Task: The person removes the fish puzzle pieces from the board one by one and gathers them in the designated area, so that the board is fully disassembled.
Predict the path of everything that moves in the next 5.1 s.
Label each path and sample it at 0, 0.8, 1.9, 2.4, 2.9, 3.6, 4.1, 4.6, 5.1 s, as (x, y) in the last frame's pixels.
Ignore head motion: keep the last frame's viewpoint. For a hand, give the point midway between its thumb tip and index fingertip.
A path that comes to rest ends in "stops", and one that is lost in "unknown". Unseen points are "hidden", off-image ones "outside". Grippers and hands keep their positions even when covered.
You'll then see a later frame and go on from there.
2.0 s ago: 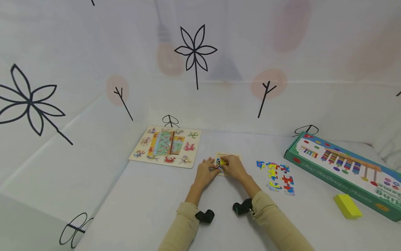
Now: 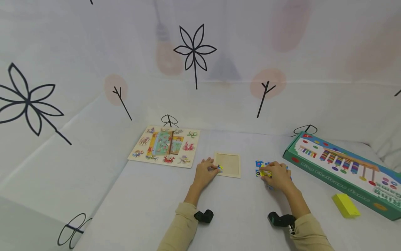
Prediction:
light blue corner puzzle piece with yellow patch: (220, 169) (220, 169) (220, 169) (220, 169) (219, 168) (217, 167) (227, 166) (253, 173) (264, 179)
right hand: (267, 175) (268, 175) (255, 167) (230, 168) (227, 170) (226, 168) (236, 167) (263, 174) (274, 180)

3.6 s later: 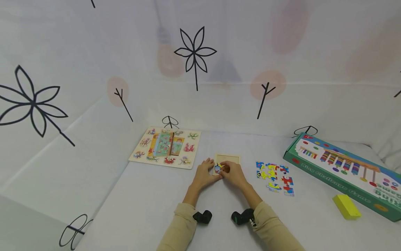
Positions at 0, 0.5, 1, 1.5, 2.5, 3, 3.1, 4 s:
light blue corner puzzle piece with yellow patch: (218, 168) (228, 167) (254, 174) (265, 180) (261, 184) stops
right hand: (226, 169) (237, 168) (263, 175) (275, 181) (269, 187) stops

